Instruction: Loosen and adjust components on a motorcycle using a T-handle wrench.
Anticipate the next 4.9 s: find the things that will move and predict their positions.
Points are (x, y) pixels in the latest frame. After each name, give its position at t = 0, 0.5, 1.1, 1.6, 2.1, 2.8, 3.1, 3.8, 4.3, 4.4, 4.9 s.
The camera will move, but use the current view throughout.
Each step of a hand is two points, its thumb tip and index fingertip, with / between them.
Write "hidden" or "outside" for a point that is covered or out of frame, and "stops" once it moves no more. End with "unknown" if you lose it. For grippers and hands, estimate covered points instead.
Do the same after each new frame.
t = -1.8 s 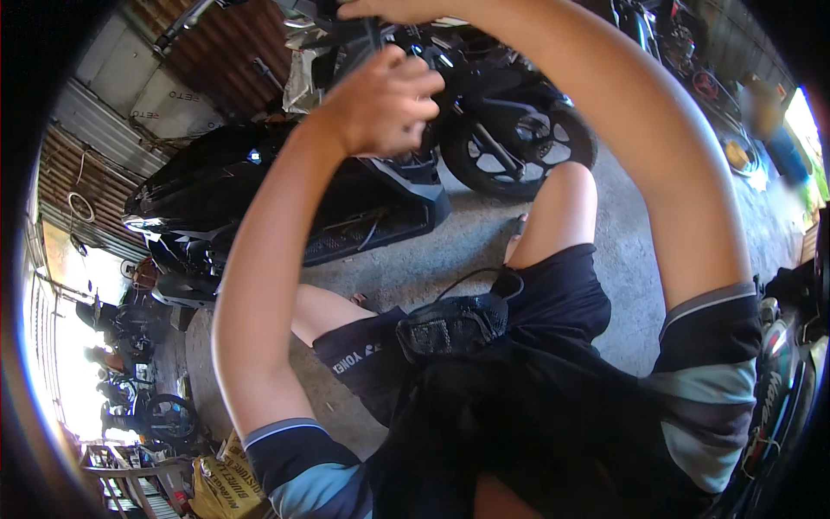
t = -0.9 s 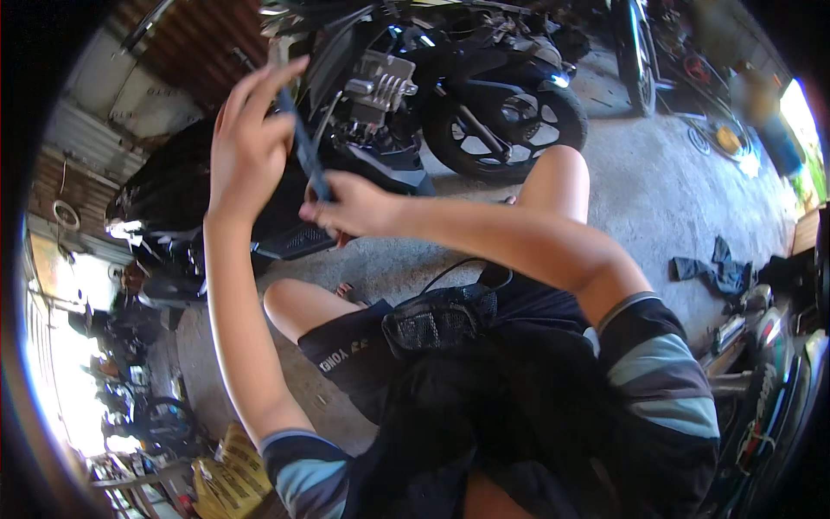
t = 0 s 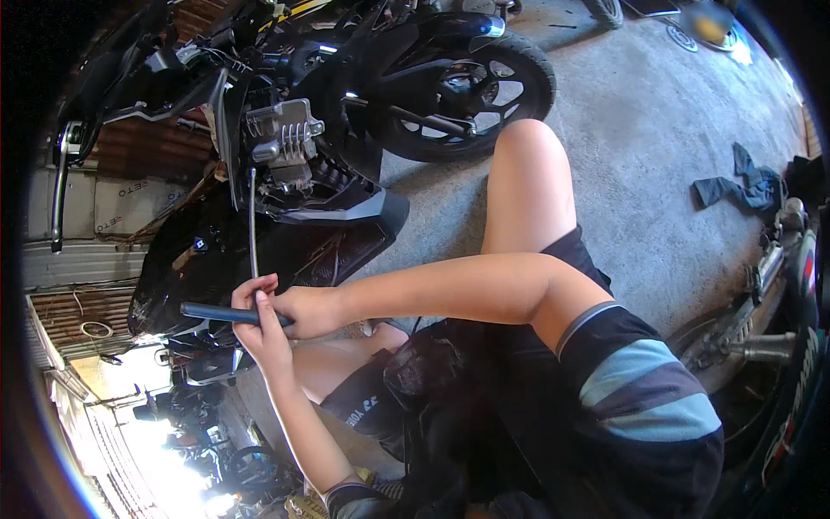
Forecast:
T-handle wrench with black grip: (254, 259) (214, 246) (208, 272) (211, 266) (210, 254) (215, 235) (214, 236) (228, 238) (278, 262) (278, 259) (185, 207)
left hand: (261, 292)/(256, 274) (175, 301)/(167, 306) (173, 334)/(173, 342) (181, 322)/(173, 327) (171, 309)/(159, 313) (174, 282)/(168, 284) (175, 272)/(169, 273) (218, 281)/(223, 282) (307, 326)/(325, 309) (318, 348)/(338, 326) (106, 353)/(141, 346)
right hand: (281, 339)/(264, 323) (218, 328)/(231, 330) (240, 277)/(221, 276) (224, 250)/(218, 255) (214, 225)/(205, 241) (216, 219)/(209, 237) (211, 237)/(202, 245) (230, 206)/(223, 224) (257, 249)/(267, 244) (259, 247)/(265, 243) (208, 176)/(210, 191)

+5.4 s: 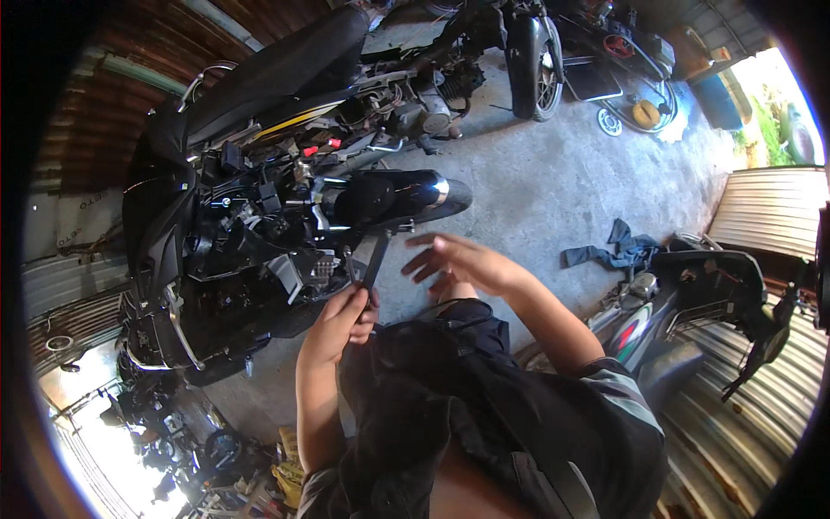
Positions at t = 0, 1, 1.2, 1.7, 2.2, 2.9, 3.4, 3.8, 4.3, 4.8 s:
T-handle wrench with black grip: (371, 270) (415, 167) (435, 170) (460, 169) (420, 144) (387, 158) (377, 159) (377, 161) (379, 155) (374, 149)
left hand: (360, 291)/(370, 303) (451, 156)/(442, 162) (480, 167)/(453, 162) (509, 167)/(485, 150) (457, 150)/(449, 134) (442, 147)/(449, 163) (428, 146)/(435, 165) (428, 148)/(434, 165) (426, 139)/(434, 156) (423, 131)/(433, 148)
right hand: (432, 242)/(406, 248) (451, 154)/(437, 153) (462, 153)/(451, 153) (490, 144)/(480, 145) (465, 146)/(461, 148) (453, 144)/(442, 145) (439, 144)/(425, 146) (438, 146)/(426, 147) (438, 136)/(425, 137) (433, 127)/(417, 131)

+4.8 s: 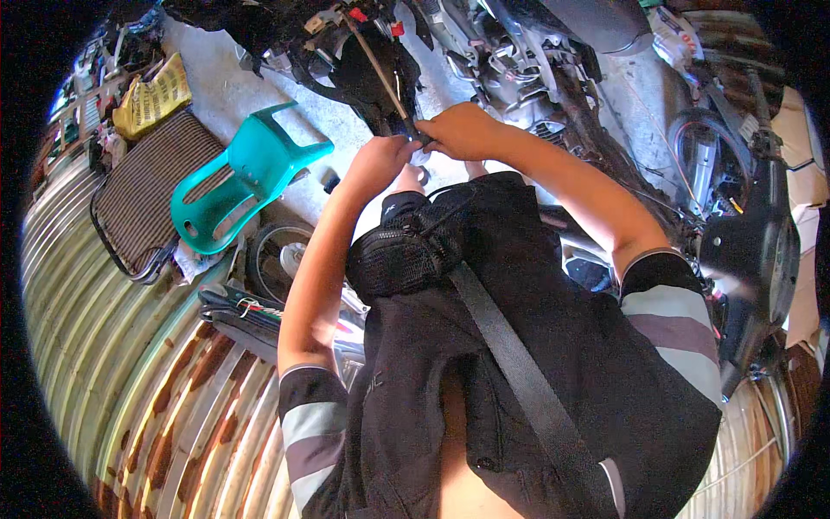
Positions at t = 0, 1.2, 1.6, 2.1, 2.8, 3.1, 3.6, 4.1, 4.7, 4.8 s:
T-handle wrench with black grip: (388, 88) (388, 86) (397, 80) (413, 69) (404, 83) stops
left hand: (416, 146)/(403, 156) (421, 146)/(409, 155) (438, 139)/(427, 148) (462, 126)/(452, 138) (439, 151)/(435, 161) (455, 135)/(446, 156) (451, 125)/(437, 147) (453, 125)/(440, 146) (451, 128)/(433, 145) (451, 137)/(430, 149)
right hand: (427, 154)/(425, 133) (433, 150)/(433, 133) (452, 137)/(448, 127) (477, 110)/(472, 107) (460, 145)/(450, 131) (458, 124)/(459, 108) (500, 77)/(508, 78) (501, 81)/(505, 80) (495, 73)/(499, 76) (495, 73)/(487, 77)

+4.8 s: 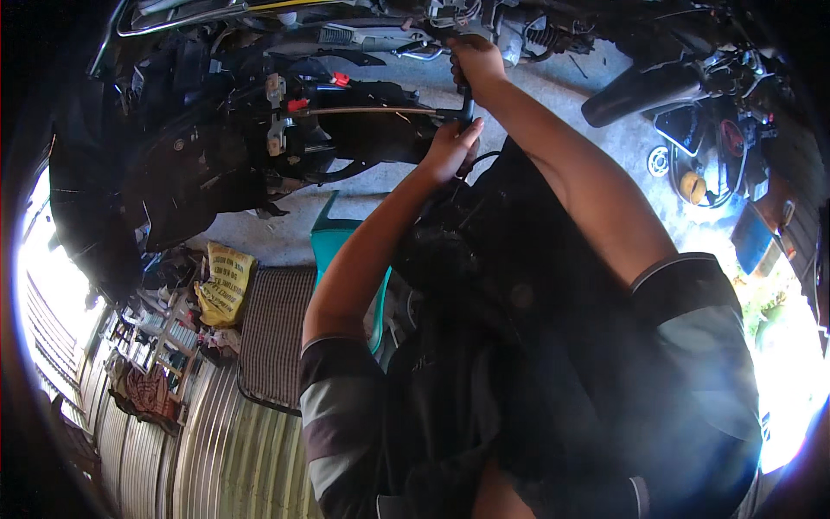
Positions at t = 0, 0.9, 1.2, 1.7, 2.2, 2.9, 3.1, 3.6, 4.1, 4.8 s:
T-handle wrench with black grip: (399, 110) (411, 88) (401, 82) (408, 83) (401, 83) (396, 93) (402, 88) (400, 91) (403, 92) (397, 55)
left hand: (477, 115)/(472, 140) (493, 111)/(479, 115) (494, 107)/(481, 111) (494, 110)/(483, 114) (496, 111)/(484, 115) (499, 115)/(483, 117) (502, 113)/(486, 116) (504, 121)/(484, 122) (504, 129)/(478, 114) (469, 246)/(470, 247)
right hand: (449, 33)/(447, 41) (472, 21)/(480, 36) (474, 21)/(484, 34) (484, 16)/(481, 33) (484, 18)/(483, 33) (475, 29)/(485, 61) (483, 28)/(471, 63) (435, 71)/(440, 105) (432, 100)/(440, 112) (443, 73)/(448, 51)

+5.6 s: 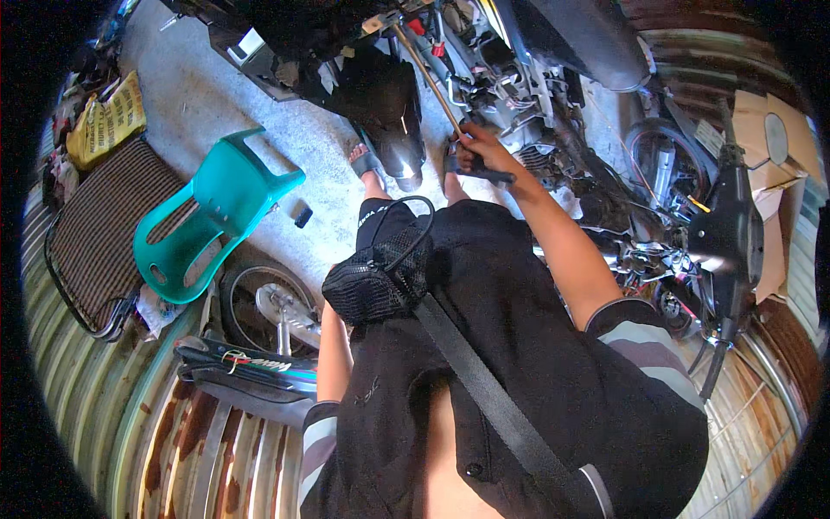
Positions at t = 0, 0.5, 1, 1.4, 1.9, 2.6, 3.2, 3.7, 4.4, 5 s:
right hand: (459, 136)/(450, 137) (464, 129)/(446, 131) (469, 124)/(448, 127) (481, 114)/(466, 123) (465, 120)/(464, 119) (474, 140)/(464, 124) (475, 146)/(468, 124) (469, 152)/(471, 131) (457, 150)/(451, 130) (464, 125)/(464, 136)

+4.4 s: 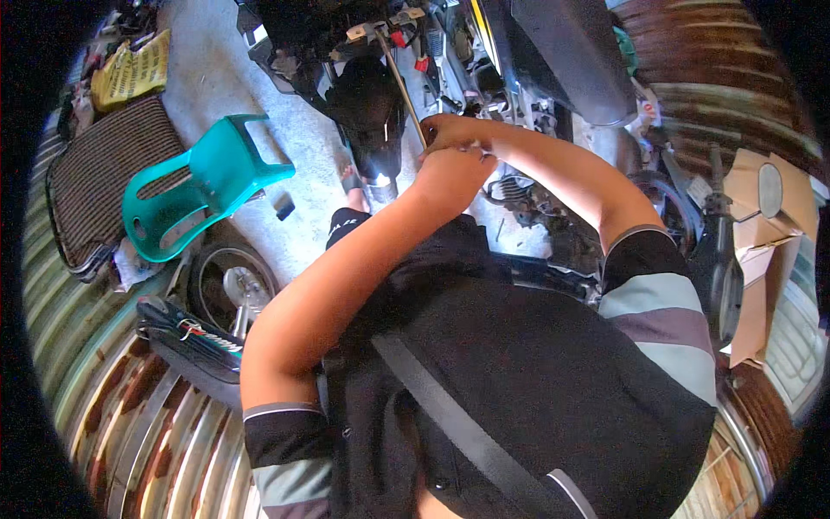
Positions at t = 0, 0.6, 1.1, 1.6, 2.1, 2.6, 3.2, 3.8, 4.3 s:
left hand: (470, 179)/(479, 164) (464, 169)/(442, 177) (430, 188)/(406, 190) (436, 189)/(434, 176) (444, 154)/(444, 168) (429, 183)/(425, 182) (438, 193)/(434, 181) (448, 159)/(438, 164) (453, 147)/(428, 148)
right hand: (424, 164)/(424, 145) (436, 141)/(436, 153) (470, 145)/(464, 147) (439, 173)/(451, 165) (464, 173)/(453, 167) (461, 151)/(453, 146) (448, 163)/(434, 151) (440, 160)/(416, 164) (431, 151)/(431, 144)

